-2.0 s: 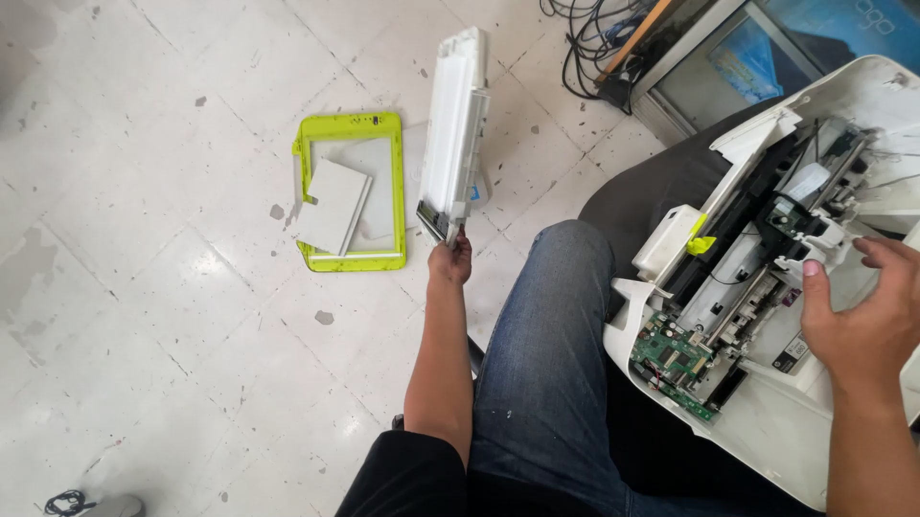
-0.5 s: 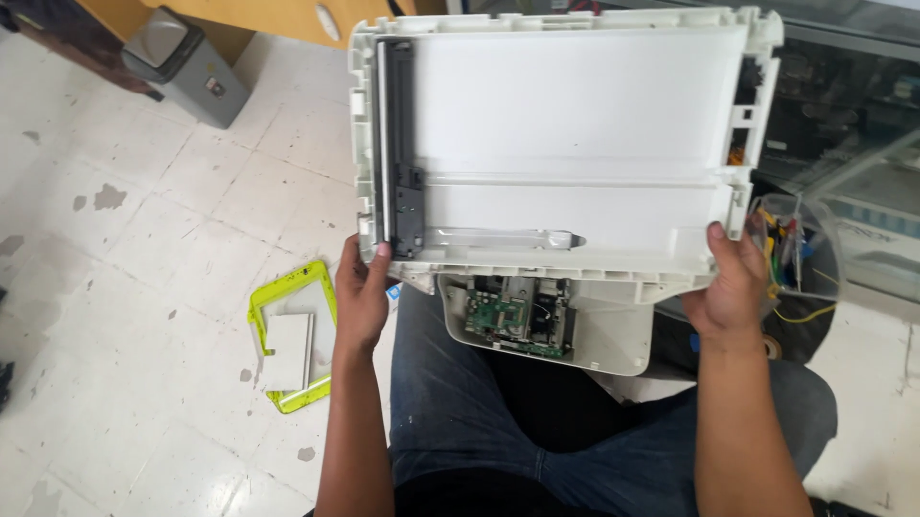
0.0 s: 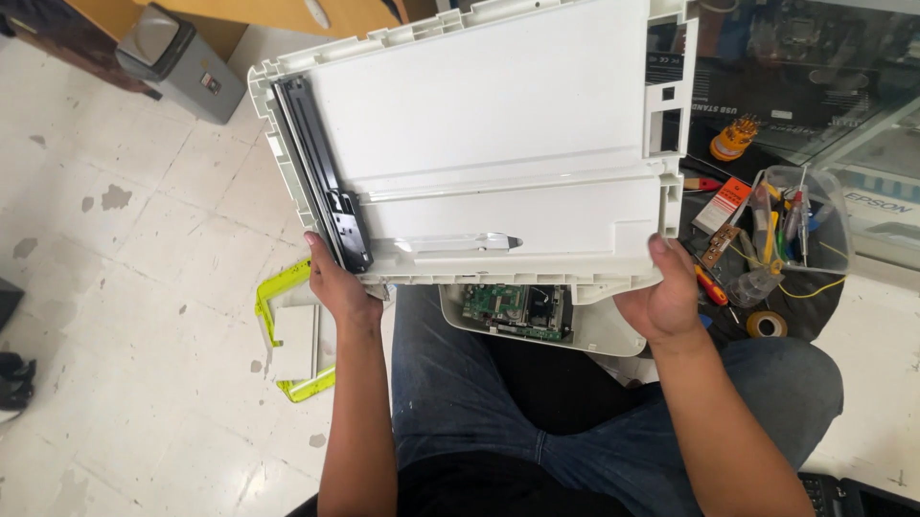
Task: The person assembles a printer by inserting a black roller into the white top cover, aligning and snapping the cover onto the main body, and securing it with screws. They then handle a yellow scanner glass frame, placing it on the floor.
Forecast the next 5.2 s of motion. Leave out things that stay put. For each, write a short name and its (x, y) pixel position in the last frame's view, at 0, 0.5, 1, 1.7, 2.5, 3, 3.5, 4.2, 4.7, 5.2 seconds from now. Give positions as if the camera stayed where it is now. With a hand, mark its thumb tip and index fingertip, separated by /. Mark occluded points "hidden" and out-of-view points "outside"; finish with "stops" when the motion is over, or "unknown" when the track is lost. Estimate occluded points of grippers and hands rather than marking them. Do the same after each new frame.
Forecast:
white plastic printer top cover (scanner tray): (482, 151) (389, 299) (278, 356) (521, 163) (559, 159) (546, 169) (590, 162) (624, 167) (632, 174) (613, 173)
black scanner bar (roller): (319, 172) hidden hidden (315, 191) (362, 205) (355, 216) (452, 223) (511, 231) (501, 227) (540, 198)
left hand: (307, 231)/(331, 223) (385, 270)/(389, 280) (365, 270)/(389, 261) (331, 248)/(346, 234) (385, 250)/(364, 238) (382, 260)/(354, 240) (467, 284)/(443, 276) (477, 318)/(478, 285) (462, 315)/(474, 281) (462, 314)/(469, 279)
right hand: (653, 242)/(630, 203) (483, 477)/(511, 387) (484, 508)/(481, 450) (637, 263)/(679, 218) (703, 251)/(734, 204) (733, 245)/(747, 202) (482, 325)/(495, 286) (505, 324)/(537, 281) (530, 311)/(553, 276) (537, 295)/(577, 252)

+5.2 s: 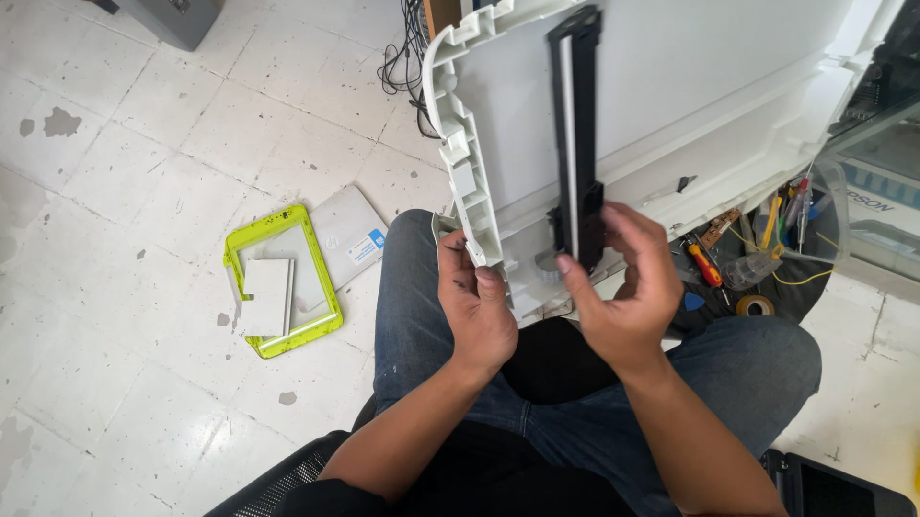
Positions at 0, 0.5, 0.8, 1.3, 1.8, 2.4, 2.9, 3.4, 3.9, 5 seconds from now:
white plastic printer top cover (scanner tray): (661, 122) (650, 103) (645, 117) (675, 160) (670, 158) (670, 131) (697, 159) (715, 130) (708, 151) (635, 137)
black scanner bar (roller): (578, 144) (636, 119) (669, 135) hidden hidden (699, 158) (711, 162) (723, 166) (755, 170) (736, 173)
left hand: (476, 266)/(481, 231) (477, 280)/(475, 242) (514, 318)/(481, 268) (523, 386)/(488, 302) (528, 378)/(493, 295) (528, 347)/(497, 277) (546, 365)/(510, 293) (552, 359)/(519, 288) (558, 382)/(520, 301) (521, 325)/(489, 270)
right hand: (561, 252)/(610, 207) (589, 236)/(636, 193) (584, 244)/(642, 199) (617, 263)/(633, 272) (607, 259)/(631, 274) (588, 257)/(668, 199) (615, 245)/(664, 213) (613, 256)/(684, 203) (610, 251)/(646, 228) (702, 264)/(663, 211)

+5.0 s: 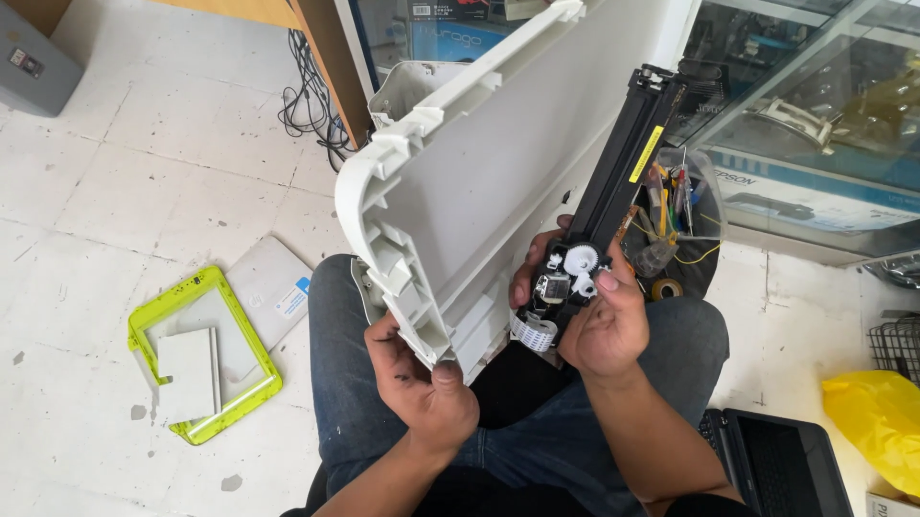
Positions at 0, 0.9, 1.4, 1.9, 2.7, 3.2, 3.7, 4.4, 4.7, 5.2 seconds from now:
white plastic printer top cover (scanner tray): (517, 165) (516, 169) (513, 170) (523, 173) (525, 167) (541, 155) (571, 159) (578, 173) (585, 159) (577, 156)
black scanner bar (roller): (609, 187) (594, 196) (593, 204) (593, 210) (556, 200) (535, 224) (539, 233) (565, 242) (526, 240) (540, 221)
left hand: (444, 368)/(408, 313) (440, 376)/(407, 317) (439, 376)/(406, 317) (442, 376)/(413, 318) (449, 353)/(423, 308) (457, 357)/(426, 314) (468, 361)/(441, 312) (480, 394)/(450, 321) (481, 369)/(451, 312) (491, 345)/(447, 309)
right hand: (599, 274)/(557, 228) (577, 263)/(542, 242) (578, 278)/(544, 249) (544, 290)/(541, 253) (537, 293)/(531, 221) (481, 326)/(526, 251) (491, 335)/(537, 266) (503, 339)/(547, 284) (497, 333)/(535, 279) (507, 322)/(543, 259)

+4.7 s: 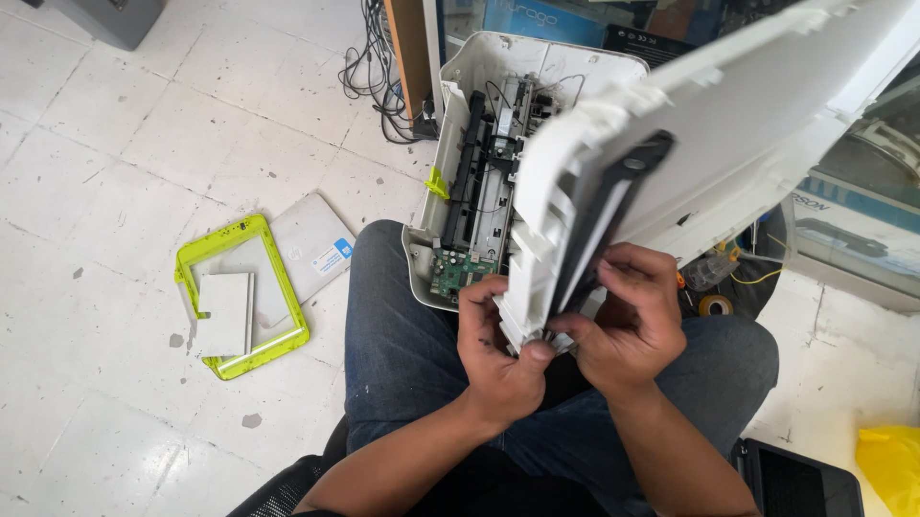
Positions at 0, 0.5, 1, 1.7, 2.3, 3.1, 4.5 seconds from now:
white plastic printer top cover (scanner tray): (690, 151) (681, 147) (706, 169) (669, 171) (655, 166) (648, 175) (663, 174)
black scanner bar (roller): (604, 230) (622, 211) (546, 211) (515, 188) (500, 184) (497, 187) (509, 199)
left hand: (542, 352)/(511, 291) (552, 330)/(509, 288) (530, 306)/(511, 275) (515, 264)/(490, 237) (517, 260)/(484, 236) (513, 249)/(484, 226) (520, 272)/(489, 242)
right hand: (556, 320)/(606, 270) (570, 310)/(617, 252) (547, 288)/(599, 241) (535, 330)/(562, 233) (519, 318)/(549, 237) (548, 310)/(550, 243) (519, 325)/(548, 249)

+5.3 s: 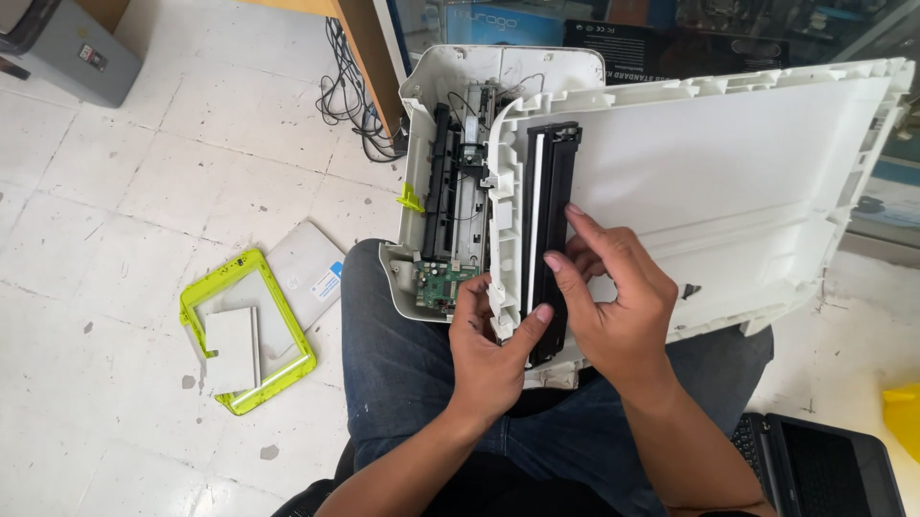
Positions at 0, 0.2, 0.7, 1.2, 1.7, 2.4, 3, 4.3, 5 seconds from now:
white plastic printer top cover (scanner tray): (697, 208) (690, 220) (674, 218) (658, 245) (654, 251) (673, 265) (674, 272) (645, 234) (627, 192)
black scanner bar (roller): (546, 237) (543, 243) (464, 226) (495, 257) (554, 266) (575, 286) (565, 300) (440, 296) (477, 239)
left hand: (550, 307)/(509, 280) (542, 308)/(504, 287) (459, 282)/(448, 256) (494, 314)/(473, 272) (515, 342)/(494, 294) (532, 347)/(496, 317) (527, 350)/(488, 313) (465, 328)/(444, 312) (489, 257)/(476, 258)
right hand: (553, 252)/(573, 207) (548, 254)/(563, 212) (543, 283)/(553, 233) (500, 296)/(510, 274) (527, 326)/(542, 306) (536, 337)/(553, 321) (536, 339)/(556, 327) (491, 335)/(513, 320) (493, 271)/(516, 259)

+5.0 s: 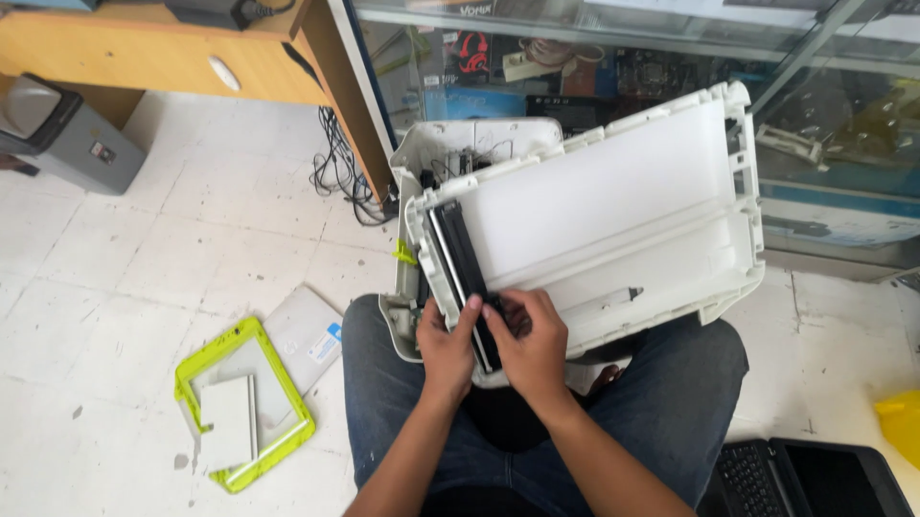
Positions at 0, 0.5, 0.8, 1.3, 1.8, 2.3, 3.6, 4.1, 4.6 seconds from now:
white plastic printer top cover (scanner tray): (589, 230) (579, 219) (561, 225) (542, 233) (544, 220) (518, 218) (522, 236) (507, 243) (501, 249)
black scanner bar (roller): (466, 280) (458, 264) (450, 269) (435, 255) (429, 245) (399, 255) (482, 129) (471, 147) (484, 150)
left hand: (477, 295)/(466, 298) (469, 275)/(458, 284) (458, 267)/(451, 278) (431, 257)/(404, 271) (401, 249)/(400, 257) (406, 247)/(400, 252) (447, 310)/(442, 293) (431, 312)/(422, 294) (421, 311)/(412, 293)
right hand: (482, 307)/(501, 294) (473, 286)/(492, 280) (476, 290)/(489, 278) (691, 226)/(710, 238) (682, 248)/(683, 232) (704, 231)/(678, 210) (514, 358)/(542, 318) (530, 360)/(530, 343) (600, 302)/(597, 302)

